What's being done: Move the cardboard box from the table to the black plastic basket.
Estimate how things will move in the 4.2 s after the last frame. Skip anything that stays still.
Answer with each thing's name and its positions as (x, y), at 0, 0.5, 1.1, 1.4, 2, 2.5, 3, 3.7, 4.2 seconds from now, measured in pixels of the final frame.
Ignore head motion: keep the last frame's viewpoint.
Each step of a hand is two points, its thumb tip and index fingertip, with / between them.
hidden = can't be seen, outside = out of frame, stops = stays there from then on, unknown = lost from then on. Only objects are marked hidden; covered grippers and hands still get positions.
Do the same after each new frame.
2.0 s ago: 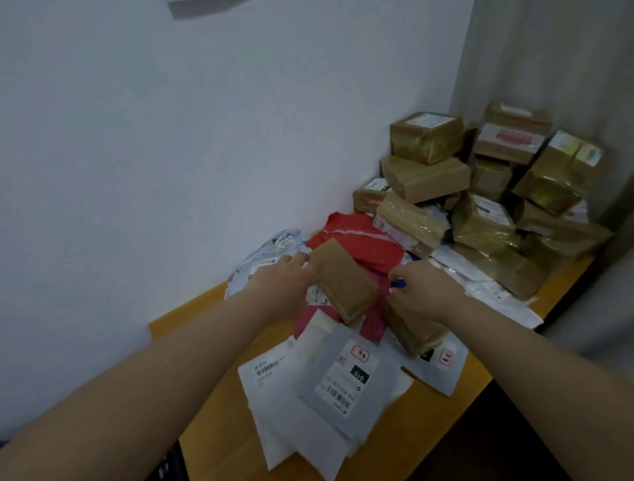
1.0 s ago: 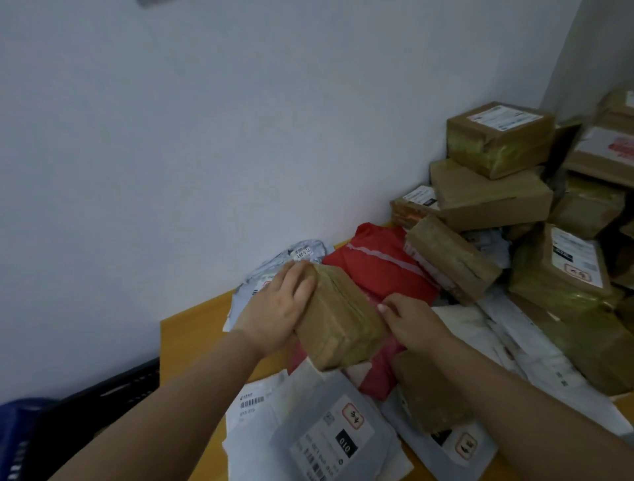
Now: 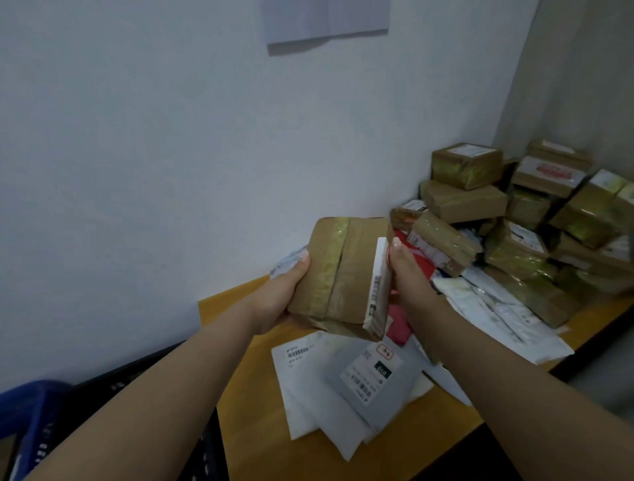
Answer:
yellow-taped cardboard box with side label: (346, 276) (385, 320) (410, 395) (353, 448) outside outside outside outside outside
left hand: (310, 250)/(320, 266) (398, 285)/(374, 279) (474, 382)/(439, 362) (401, 422)/(371, 425) (147, 458)/(149, 465) outside outside outside outside
right hand: (392, 236)/(376, 242) (431, 257)/(415, 276) (471, 340)/(451, 316) (426, 428)/(393, 331) outside/(193, 466) outside outside outside outside

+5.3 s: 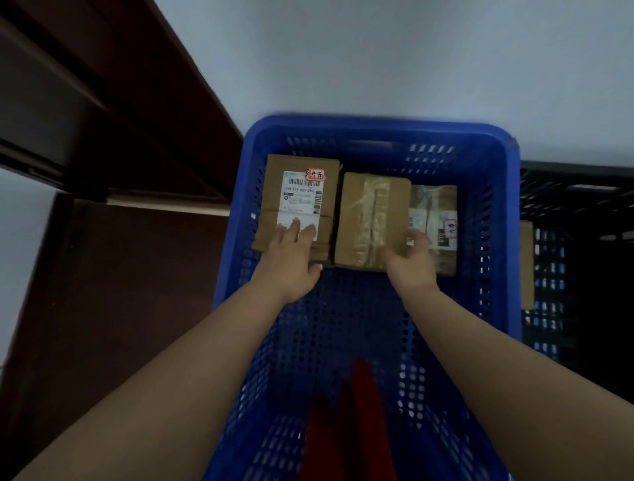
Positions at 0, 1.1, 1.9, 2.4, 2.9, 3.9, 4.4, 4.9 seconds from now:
left hand: (320, 262)/(311, 220) (400, 314)/(410, 245) unknown
right hand: (382, 241)/(407, 226) (533, 334)/(560, 279) unknown

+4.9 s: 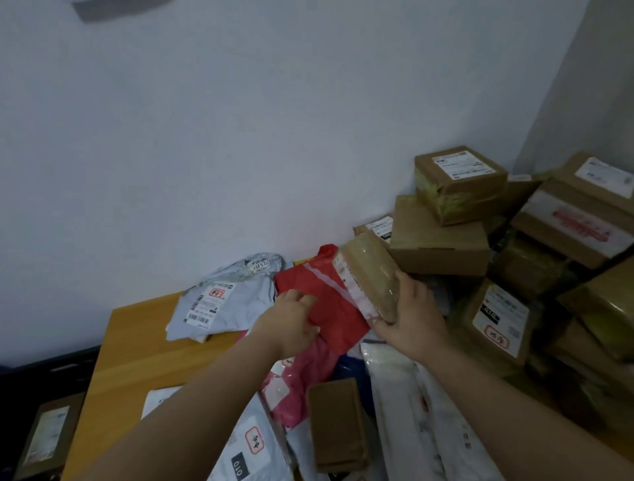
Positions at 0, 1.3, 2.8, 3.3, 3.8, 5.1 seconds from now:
narrow cardboard box with white label: (369, 277) (251, 325) outside outside outside outside
left hand: (317, 324)/(315, 292) (228, 336)/(224, 318) outside outside outside outside
right hand: (370, 319)/(395, 270) (275, 324)/(277, 324) outside outside outside outside

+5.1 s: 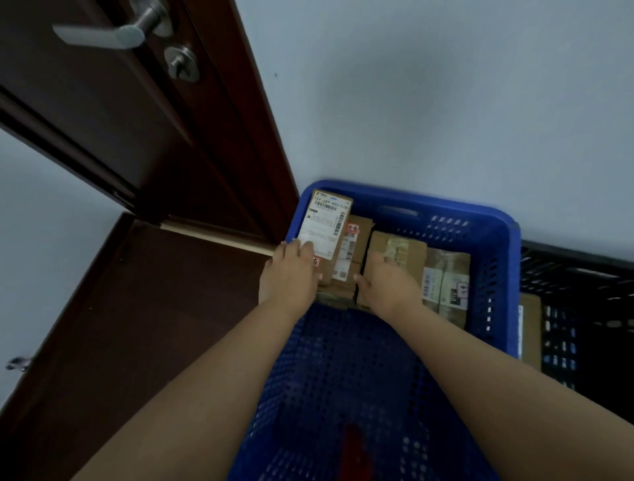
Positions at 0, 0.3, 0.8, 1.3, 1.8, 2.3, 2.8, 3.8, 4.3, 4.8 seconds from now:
left hand: (319, 268)/(308, 238) (373, 278)/(368, 243) outside unknown
right hand: (357, 272)/(368, 258) (417, 277)/(414, 253) outside unknown

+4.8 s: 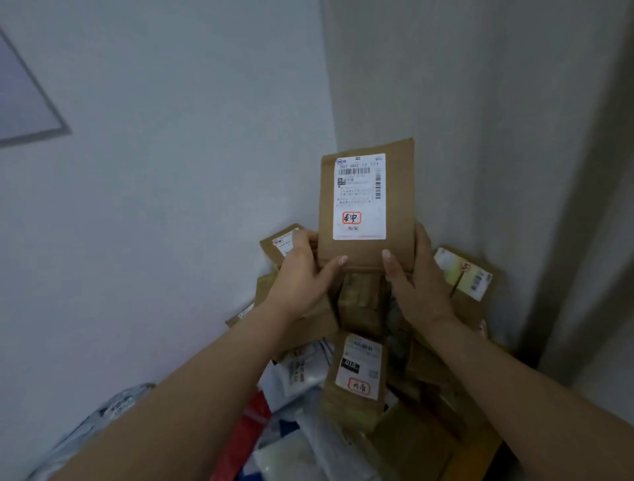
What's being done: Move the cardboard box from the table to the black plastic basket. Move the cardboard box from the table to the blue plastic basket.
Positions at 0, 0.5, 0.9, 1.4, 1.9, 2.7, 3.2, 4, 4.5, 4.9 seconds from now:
large cardboard box with red-printed white tape: (367, 206) (154, 321) outside outside hidden outside outside outside stops
left hand: (342, 256)/(323, 239) (74, 427)/(66, 372) outside outside unknown
right hand: (382, 251)/(409, 216) (157, 396)/(200, 344) outside outside unknown

